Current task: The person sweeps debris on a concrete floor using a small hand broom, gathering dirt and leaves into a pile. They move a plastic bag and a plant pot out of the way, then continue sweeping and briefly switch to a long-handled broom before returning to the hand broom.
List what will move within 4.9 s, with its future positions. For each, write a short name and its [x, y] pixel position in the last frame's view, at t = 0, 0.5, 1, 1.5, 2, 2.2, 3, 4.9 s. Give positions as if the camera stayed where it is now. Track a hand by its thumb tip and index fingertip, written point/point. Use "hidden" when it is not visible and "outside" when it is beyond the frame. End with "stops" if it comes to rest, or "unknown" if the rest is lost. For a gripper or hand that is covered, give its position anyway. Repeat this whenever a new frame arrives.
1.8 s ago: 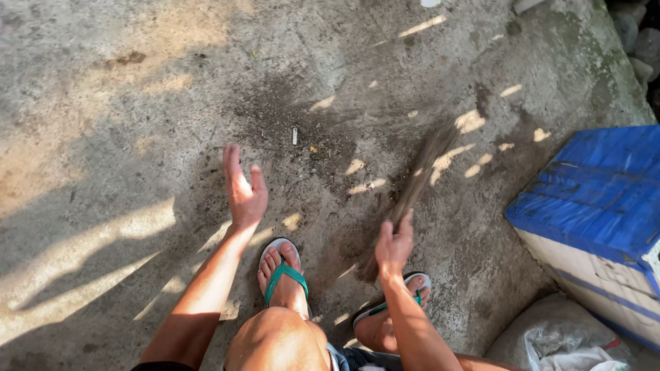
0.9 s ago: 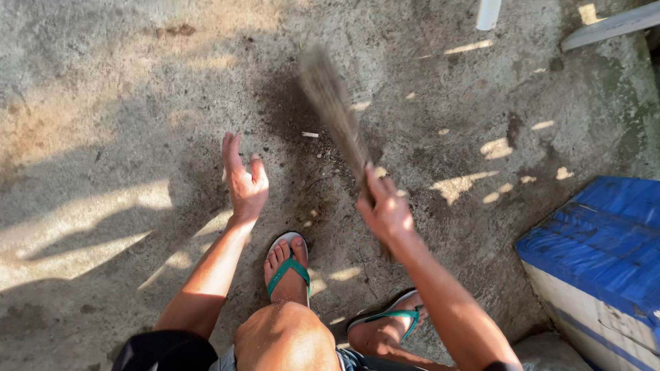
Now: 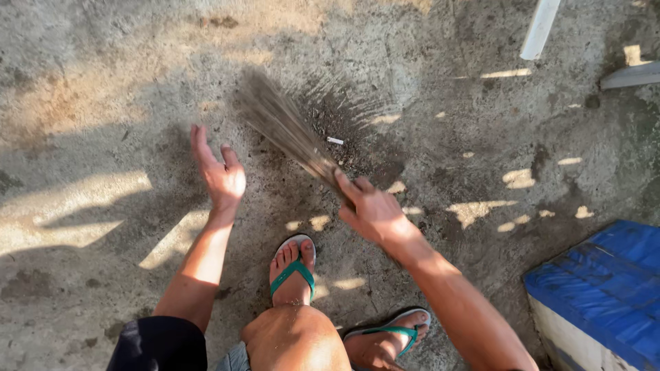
stick hand broom with green tie: [307, 153] [334, 197] [320, 174] [337, 177] [452, 159] stops
white cigarette butt: [335, 140] [335, 140] [335, 140] [335, 140] [335, 140] [335, 140] hidden [295, 178]
pile of dirt and debris: [335, 129] [335, 129] [335, 129] [335, 129] [335, 129] [335, 129] [238, 145] hidden
left hand: [223, 150]/[197, 127] [265, 139]/[248, 112] [278, 145]/[266, 117] [247, 160]/[230, 135] [231, 161]/[212, 141] [234, 161]/[215, 142] [230, 163]/[212, 143] [303, 187]/[297, 167]
right hand: [348, 206]/[343, 171] [352, 252]/[363, 221] [355, 229]/[357, 199] [369, 233]/[372, 204] [399, 193]/[423, 176] [333, 172]/[362, 159] [248, 171]/[241, 150] unknown

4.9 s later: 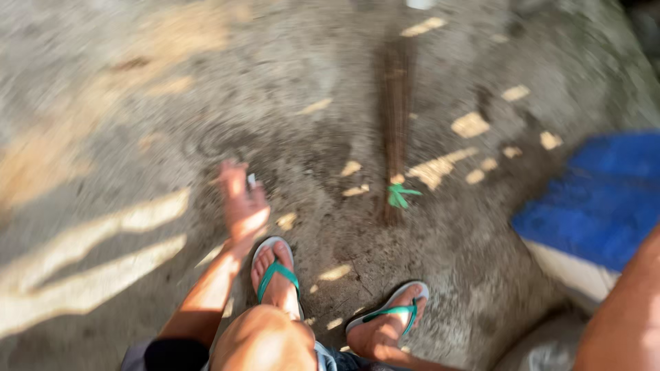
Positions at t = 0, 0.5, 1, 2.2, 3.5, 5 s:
stick hand broom with green tie: [395, 134] [391, 130] [297, 164] [188, 161] [244, 362] [248, 268]
left hand: [256, 187]/[244, 168] [315, 240]/[307, 244] [318, 254]/[309, 261] [230, 320]/[221, 310] outside outside

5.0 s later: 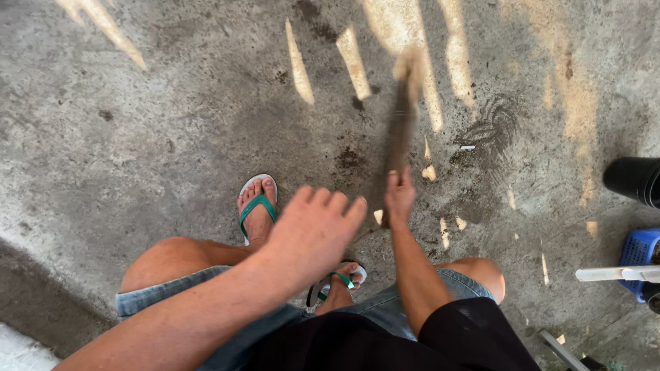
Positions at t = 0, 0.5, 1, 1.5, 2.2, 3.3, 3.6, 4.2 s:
stick hand broom with green tie: [398, 139] [366, 198] [385, 222] [391, 198] [379, 146] [448, 129] [543, 160] [570, 187]
left hand: [352, 260]/[361, 195] [312, 128]/[314, 100] [346, 125]/[349, 103] [368, 127]/[367, 105] [402, 142]/[406, 117] [398, 156]/[397, 129] [434, 170]/[436, 140] [558, 296]/[575, 268]
right hand: [394, 176]/[403, 166] [397, 230]/[394, 210] [420, 253]/[416, 233] [421, 243]/[420, 223] [384, 186]/[394, 166] [435, 155]/[432, 147] [519, 190]/[513, 188] [570, 227]/[571, 214]

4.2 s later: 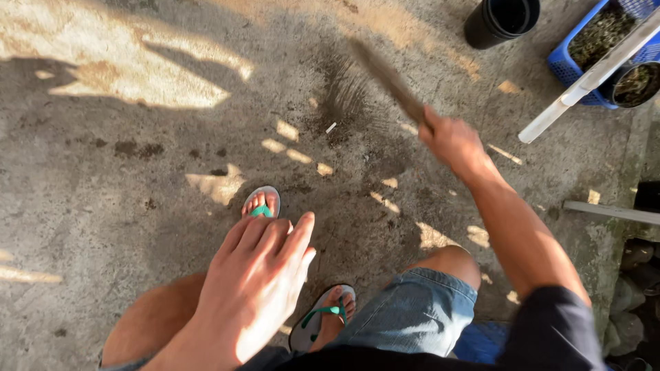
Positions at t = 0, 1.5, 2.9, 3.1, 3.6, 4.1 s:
stick hand broom with green tie: [402, 98] [362, 172] [414, 148] [350, 177] [338, 191] [418, 135]
left hand: [311, 256]/[307, 221] [296, 203]/[296, 176] [283, 201]/[277, 178] [284, 190]/[281, 166] [258, 162]/[258, 130] [223, 180]/[217, 133]
right hand: [430, 128]/[430, 114] [366, 200]/[376, 180] [400, 171]/[404, 187] [348, 214]/[363, 197] [318, 221]/[337, 205] [372, 152]/[393, 140]

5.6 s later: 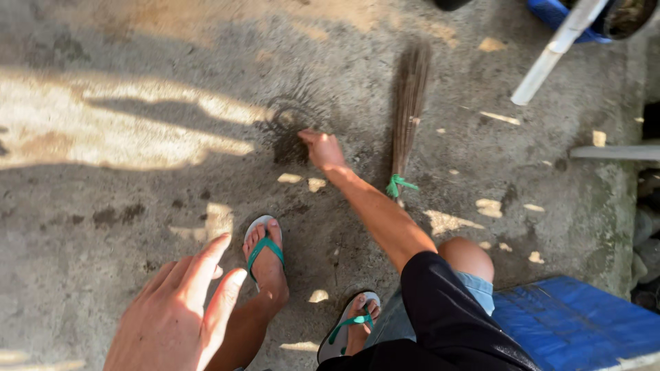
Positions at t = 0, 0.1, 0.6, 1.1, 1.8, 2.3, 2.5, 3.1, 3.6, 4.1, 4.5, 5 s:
pile of dirt and debris: [294, 144] [301, 147] outside hidden hidden hidden hidden hidden hidden hidden hidden hidden
left hand: [238, 280]/[219, 240] [246, 267]/[228, 229] [282, 204]/[272, 172] [274, 178]/[266, 153] [261, 286]/[258, 249] [205, 333]/[188, 296] [207, 339]/[190, 299] [206, 333]/[188, 291] [213, 315]/[194, 269] [245, 279]/[233, 239] [287, 237]/[271, 205] [348, 182]/[332, 160]
right hand: [309, 148]/[302, 136] [305, 144]/[300, 137] [658, 229]/[651, 209] outside [317, 155]/[339, 139] [283, 103]/[304, 81] [264, 114]/[276, 85] [291, 139]/[302, 120] [309, 183]/[294, 172] [307, 190]/[304, 185] [425, 171]/[419, 164] outside

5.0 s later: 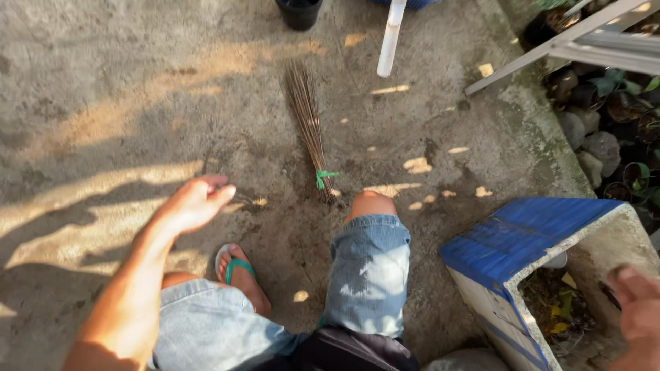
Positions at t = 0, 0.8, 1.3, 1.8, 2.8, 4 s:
stick hand broom with green tie: [311, 134] [310, 128] [344, 145] [429, 249] outside [381, 16]
empty black plastic plant pot: [299, 11] [299, 11] [287, 15] [178, 97] [314, 239] [272, 38]
left hand: [234, 190]/[227, 179] [285, 38]/[274, 44] [274, 28]/[274, 36] [154, 117]/[158, 112] [272, 260]/[282, 243] [271, 84]/[290, 93]
right hand: [627, 283]/[622, 275] [303, 160]/[323, 133] [349, 168]/[367, 151] [423, 265]/[435, 255] outside [359, 47]/[388, 58]

